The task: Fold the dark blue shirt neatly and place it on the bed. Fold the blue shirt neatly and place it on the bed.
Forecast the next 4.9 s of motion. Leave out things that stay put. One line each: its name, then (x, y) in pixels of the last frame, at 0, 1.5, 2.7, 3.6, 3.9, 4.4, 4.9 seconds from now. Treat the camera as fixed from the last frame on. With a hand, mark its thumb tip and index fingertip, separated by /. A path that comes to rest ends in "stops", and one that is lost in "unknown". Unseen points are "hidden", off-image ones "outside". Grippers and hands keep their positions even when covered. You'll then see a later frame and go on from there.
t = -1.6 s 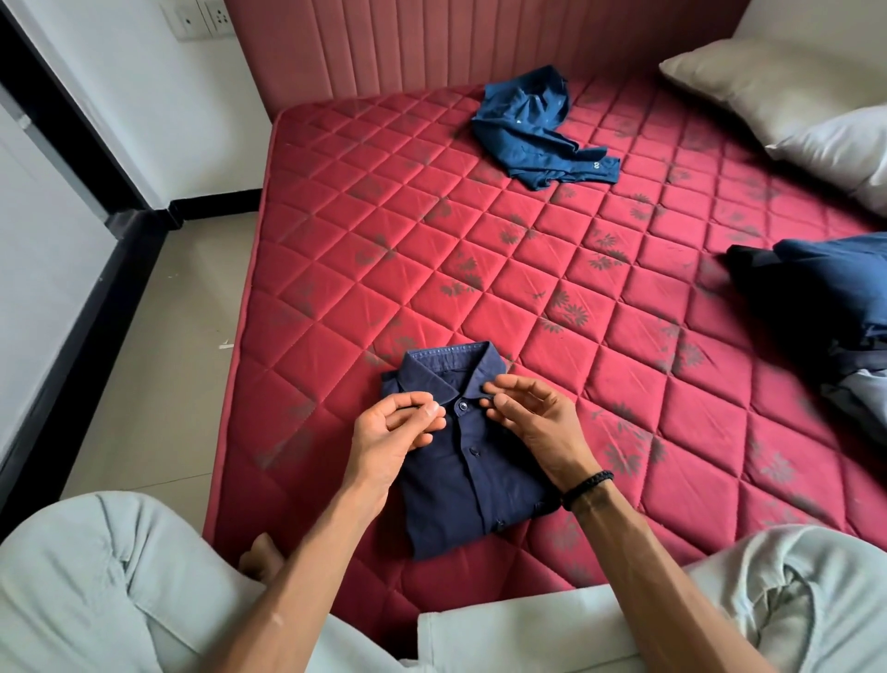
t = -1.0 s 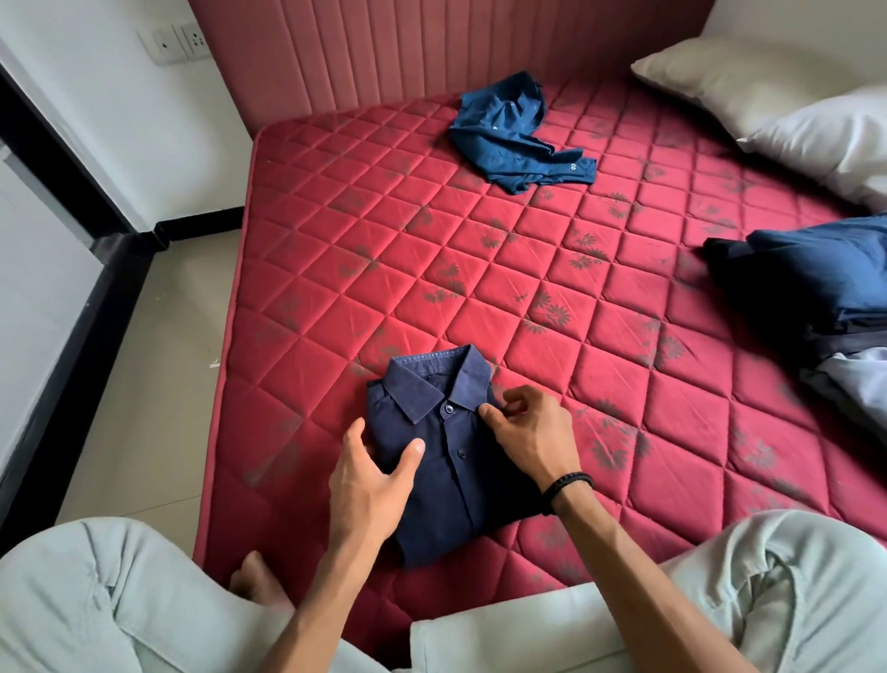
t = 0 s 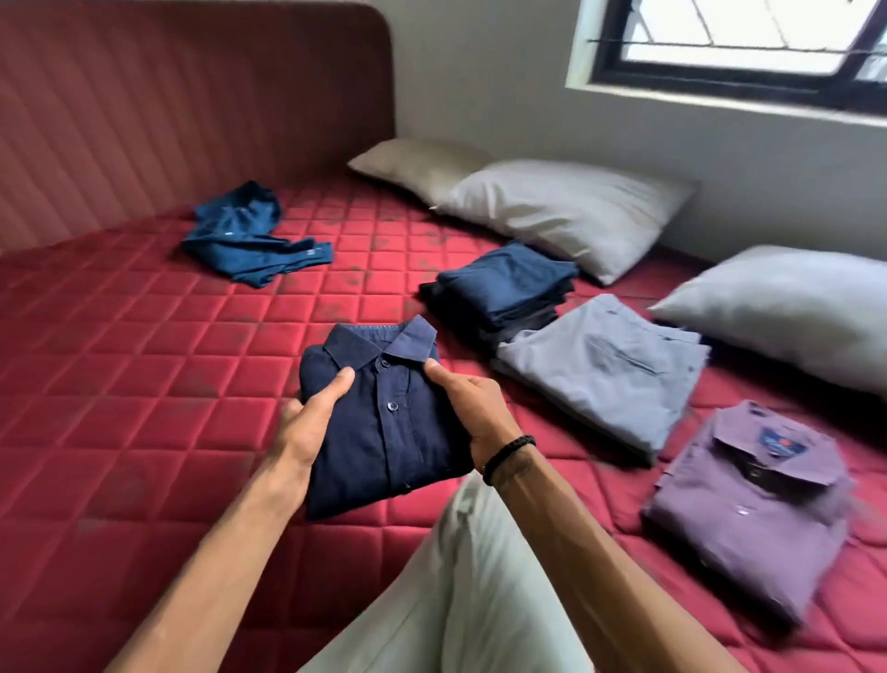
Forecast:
folded dark navy shirt: (388, 416) (764, 490) hidden hidden hidden hidden hidden
blue long-sleeved shirt with white buttons: (245, 239) (245, 239) (245, 239) (254, 366) (239, 475) (278, 515) (254, 465)
left hand: (357, 376)/(358, 387) (668, 483)/(668, 477) (189, 323)/(168, 312) (172, 393)/(181, 400) (179, 577)/(156, 539) (72, 460)/(53, 468) outside
right hand: (417, 365)/(418, 382) (821, 492)/outside (254, 301)/(260, 297) (217, 471)/(254, 461) (201, 663)/(256, 623) (196, 381)/(219, 363) (221, 270)/(217, 274)

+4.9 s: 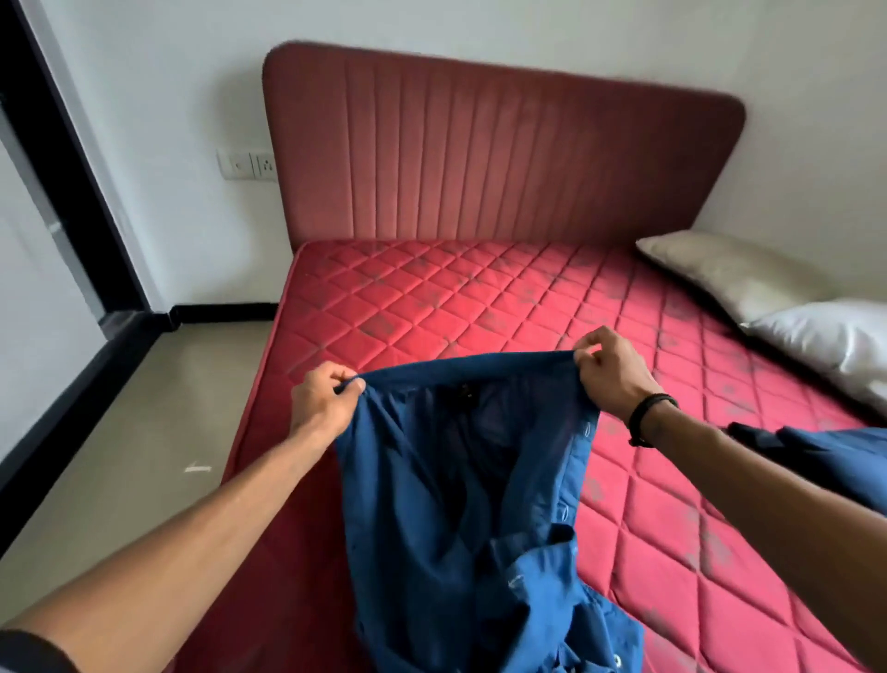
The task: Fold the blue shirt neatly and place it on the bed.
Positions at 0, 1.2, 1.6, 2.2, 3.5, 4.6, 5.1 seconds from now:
blue long-sleeved shirt with white buttons: (471, 520) outside outside (456, 530) outside outside outside

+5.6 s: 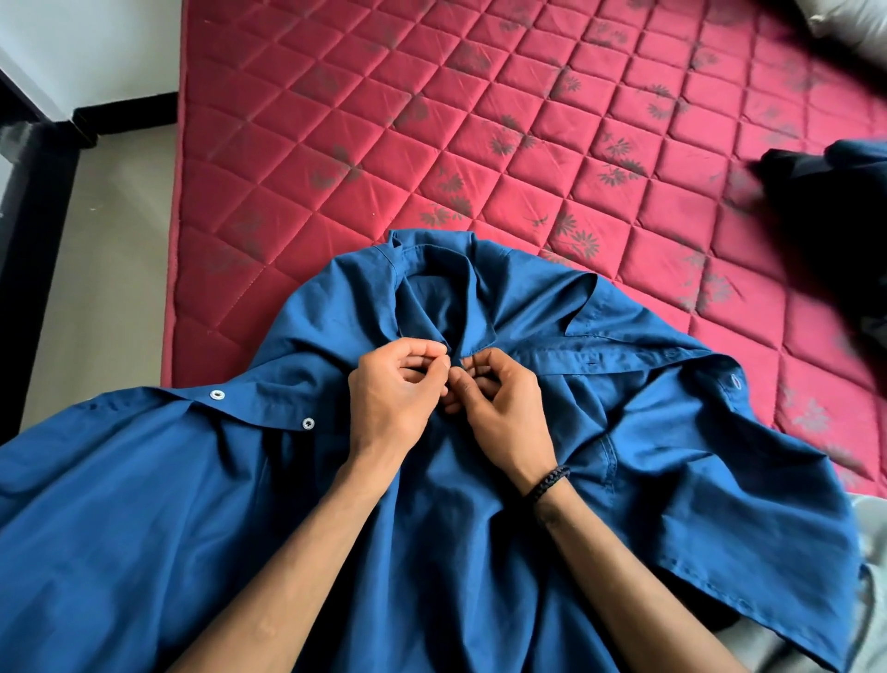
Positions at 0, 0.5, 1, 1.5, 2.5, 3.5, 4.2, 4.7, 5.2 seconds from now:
blue long-sleeved shirt with white buttons: (443, 486) (446, 480) (446, 482) (448, 478) (447, 478) (445, 407) hidden hidden hidden
left hand: (441, 361)/(441, 351) (447, 366)/(445, 359) (449, 364)/(446, 357) (443, 362)/(443, 353) (441, 356)/(444, 347) (349, 211)/(347, 215) unknown
right hand: (456, 371)/(463, 379) (463, 366)/(476, 380) (463, 368)/(462, 377) (464, 369)/(455, 371) (460, 360)/(461, 374) (540, 190)/(541, 199) unknown

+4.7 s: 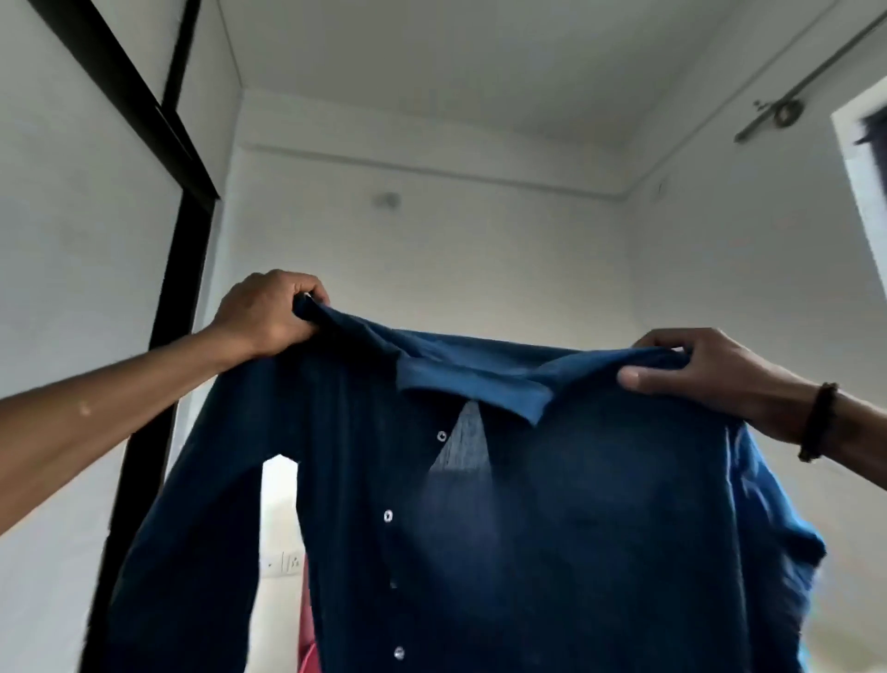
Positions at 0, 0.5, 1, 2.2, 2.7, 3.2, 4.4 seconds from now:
blue long-sleeved shirt with white buttons: (471, 527) (545, 493) (536, 475) outside outside outside outside
left hand: (324, 331)/(326, 317) (366, 283)/(344, 308) (301, 177)/(310, 179) outside outside outside outside
right hand: (615, 390)/(621, 381) (706, 279)/(704, 288) (731, 221)/(717, 204) outside outside outside outside

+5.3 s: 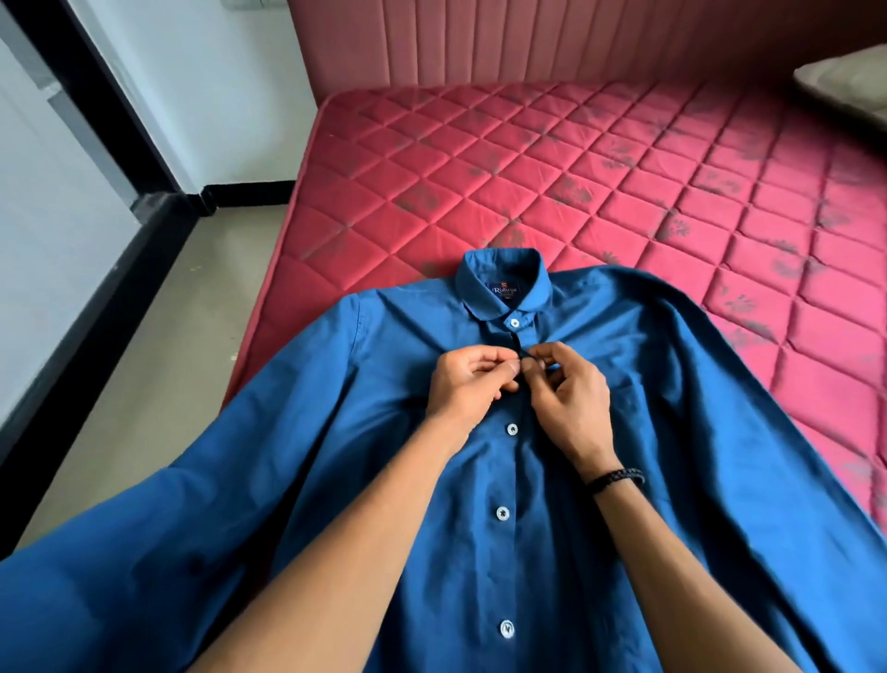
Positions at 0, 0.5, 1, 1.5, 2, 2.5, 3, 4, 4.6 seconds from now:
blue long-sleeved shirt with white buttons: (506, 479) (508, 492) (508, 493) (509, 480) (512, 494) (515, 504) (510, 496) (519, 497) (518, 496)
left hand: (515, 367)/(515, 362) (513, 365)/(512, 362) (518, 361)/(513, 366) (510, 369)/(509, 360) (522, 361)/(505, 354) (515, 439)/(523, 419) (514, 436)/(515, 434) (524, 429)/(525, 422) (527, 423)/(529, 423)
right hand: (526, 363)/(529, 361) (531, 359)/(524, 366) (516, 374)/(526, 380) (528, 367)/(527, 377) (536, 366)/(531, 374) (545, 425)/(563, 426) (555, 443)/(568, 449) (544, 439)/(540, 439) (525, 438)/(532, 442)

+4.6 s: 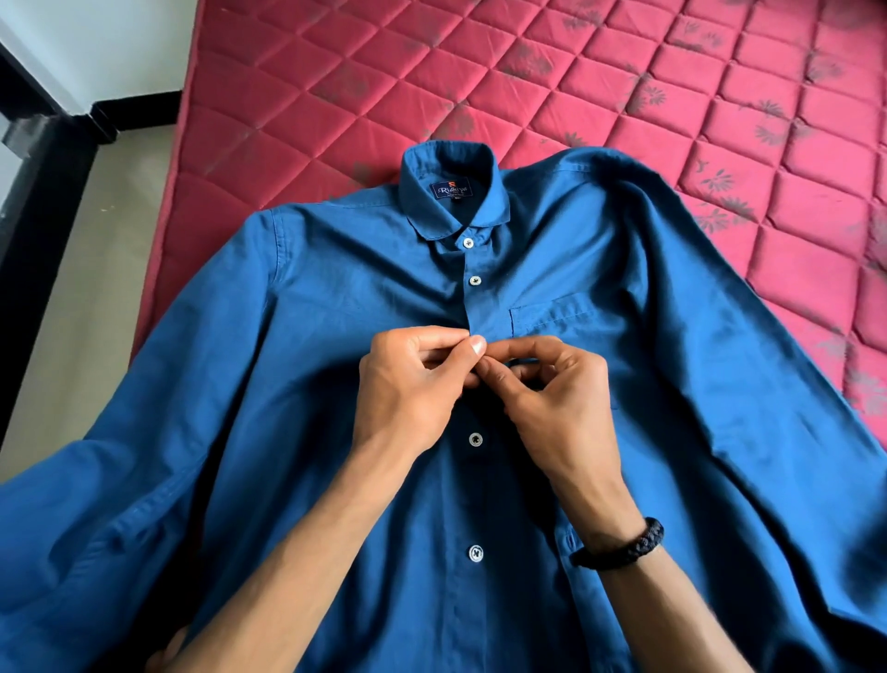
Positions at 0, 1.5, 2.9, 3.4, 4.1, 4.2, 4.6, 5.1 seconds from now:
blue long-sleeved shirt with white buttons: (478, 416) (477, 501) (484, 511) (488, 513) (488, 510) (486, 512) (492, 531) (495, 545)
left hand: (481, 337)/(482, 336) (476, 451)/(478, 447) (494, 448)/(487, 436) (501, 435)/(490, 441) (486, 445)/(469, 430) (475, 441)/(462, 431) (496, 578)/(496, 554) (511, 580)/(504, 594)
right hand: (480, 354)/(488, 357) (499, 466)/(531, 445) (523, 436)/(510, 450) (499, 461)/(508, 461) (511, 447)/(507, 458) (508, 462)/(508, 436) (513, 610)/(543, 558) (552, 555)/(556, 575)

